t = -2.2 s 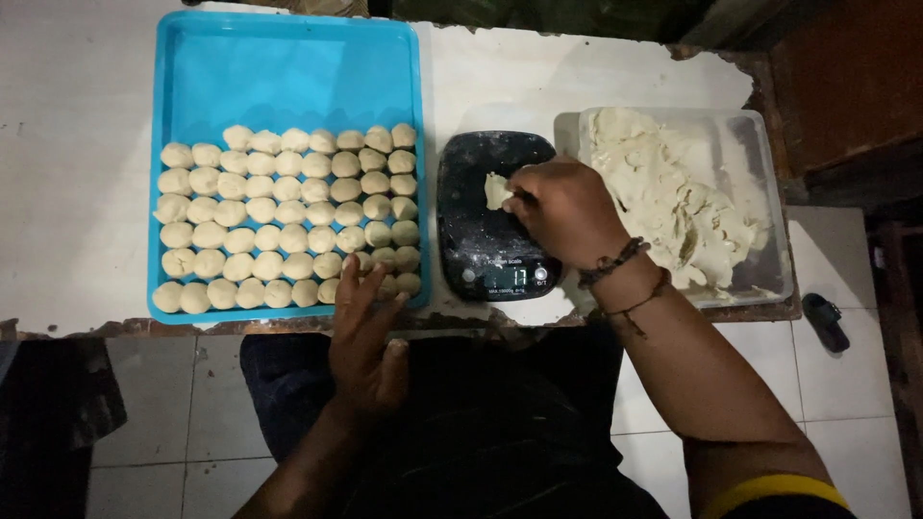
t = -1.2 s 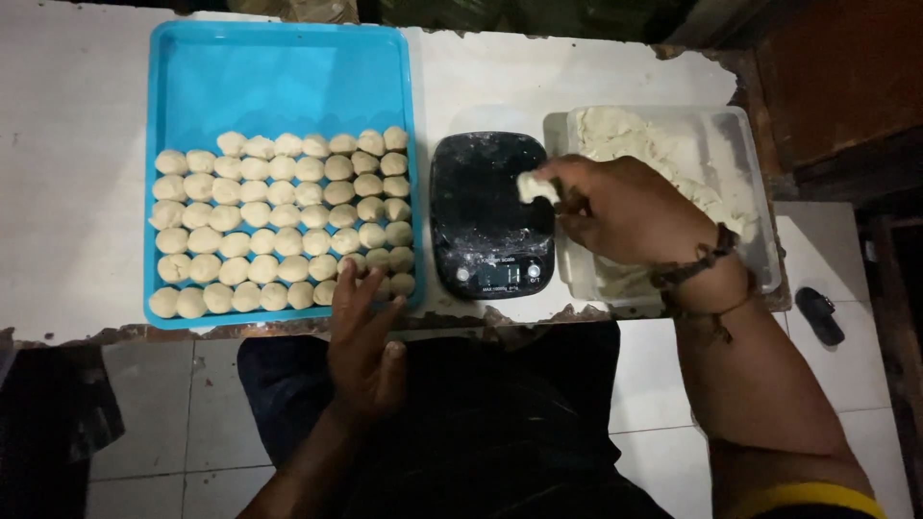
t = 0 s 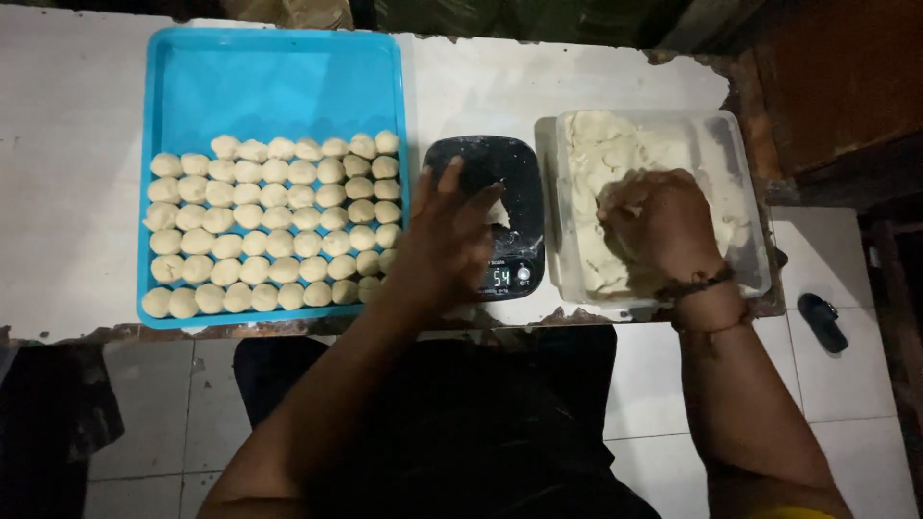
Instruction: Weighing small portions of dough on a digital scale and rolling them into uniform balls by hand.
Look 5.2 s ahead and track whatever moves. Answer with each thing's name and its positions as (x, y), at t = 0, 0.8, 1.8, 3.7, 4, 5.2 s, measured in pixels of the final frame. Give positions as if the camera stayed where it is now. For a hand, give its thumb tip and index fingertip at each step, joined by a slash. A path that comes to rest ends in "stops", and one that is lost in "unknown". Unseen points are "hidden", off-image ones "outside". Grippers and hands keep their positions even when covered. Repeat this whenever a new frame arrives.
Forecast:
small dough portion: (496, 212) (491, 204) (461, 236) hidden (484, 350) hidden
left hand: (487, 232)/(506, 210) (435, 285)/(436, 254) (415, 266)/(424, 239) (419, 235)/(483, 261) (489, 336)/(454, 250) (412, 258)/(380, 223)
right hand: (612, 207)/(612, 196) (657, 252)/(654, 238) (459, 249)/(459, 222) (484, 320)/(490, 287) (508, 340)/(461, 238) (442, 300)/(425, 291)

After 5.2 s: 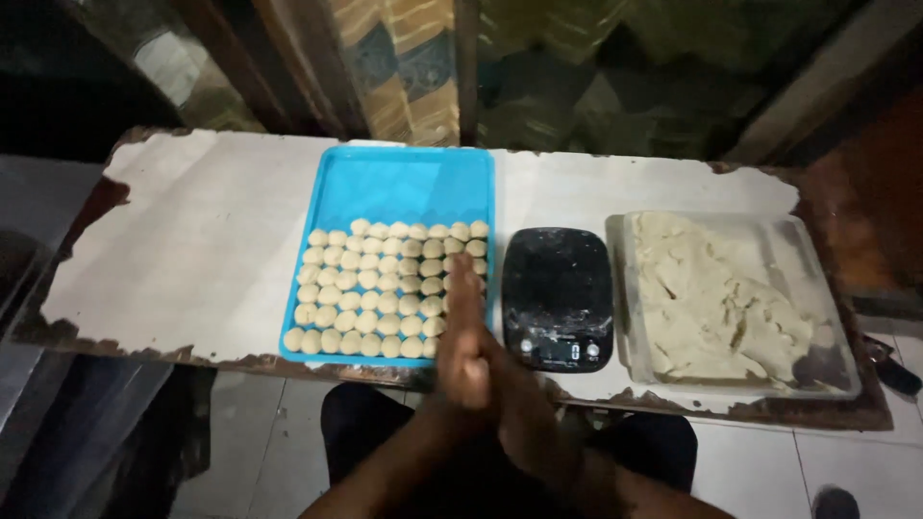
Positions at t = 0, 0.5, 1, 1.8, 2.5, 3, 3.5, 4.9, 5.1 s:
small dough portion: hidden hidden hidden (363, 260) (352, 222) (349, 223) (342, 221) stops
left hand: (495, 320)/(473, 288) (522, 374)/(503, 327) (439, 374)/(420, 305) (269, 365)/(264, 300) (294, 392)/(294, 340) (306, 389)/(311, 340) (328, 386)/(342, 337) (409, 373)/(423, 341) (413, 373)/(427, 342)
right hand: (512, 370)/(497, 360) (535, 335)/(510, 336) (481, 342)/(436, 352) (369, 279)/(371, 237) (368, 223)/(355, 215) (378, 233)/(353, 216) (394, 242)/(380, 225) (776, 360)/(765, 352) (746, 366)/(757, 349)

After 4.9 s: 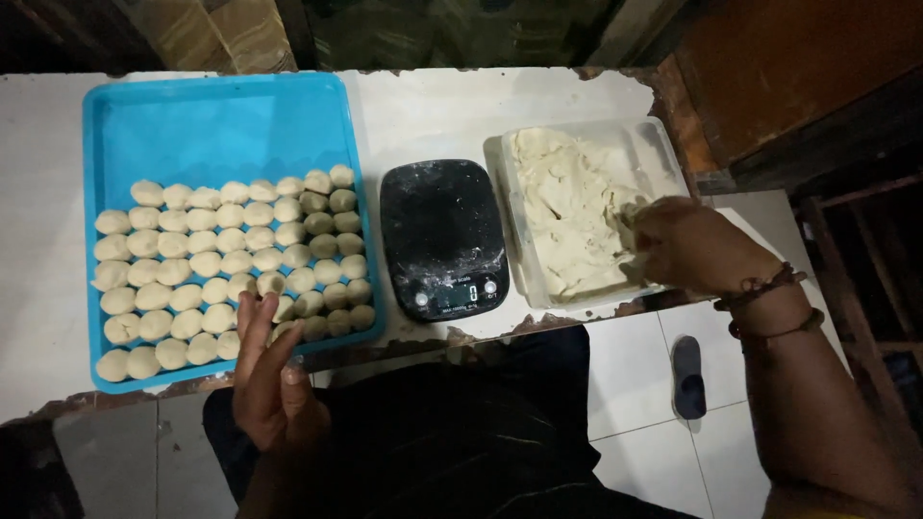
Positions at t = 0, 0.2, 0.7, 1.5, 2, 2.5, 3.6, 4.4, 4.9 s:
small dough portion: hidden hidden (621, 242) (713, 137) (435, 219) (435, 217) (426, 217) (448, 219) (447, 217)
left hand: (288, 373)/(300, 328) (293, 372)/(305, 328) (294, 375)/(302, 332) (300, 375)/(303, 331) (290, 386)/(301, 339) (312, 368)/(322, 329) (346, 319)/(345, 300) (445, 241)/(438, 205) (461, 232)/(448, 233)
right hand: (653, 259)/(643, 253) (630, 269)/(637, 251) (632, 281)/(625, 261) (694, 190)/(656, 174) (440, 216)/(445, 212) (475, 185)/(454, 174) (435, 237)/(438, 209) (434, 239)/(431, 217) (459, 231)/(461, 222)

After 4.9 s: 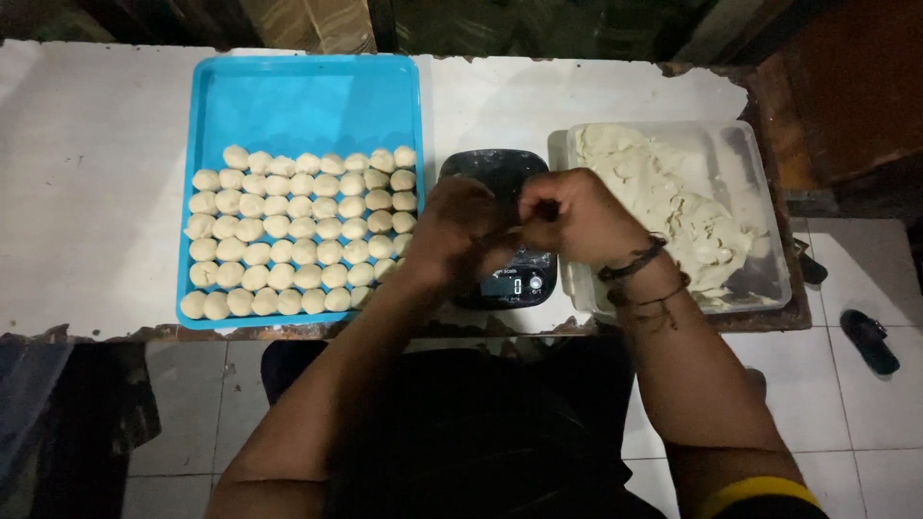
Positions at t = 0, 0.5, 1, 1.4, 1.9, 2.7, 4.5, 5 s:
left hand: (516, 227)/(503, 226) (498, 206)/(492, 201) (501, 231)/(487, 223) (491, 210)/(485, 200) (483, 202)/(491, 186) (476, 220)/(480, 210) (464, 308)/(462, 220) (490, 395)/(491, 262)
right hand: (515, 226)/(518, 217) (607, 168)/(619, 173) (612, 153)/(628, 155) (626, 148)/(627, 145) (603, 147)/(602, 138) (548, 196)/(510, 179) (487, 324)/(466, 298) (517, 266)/(467, 247)

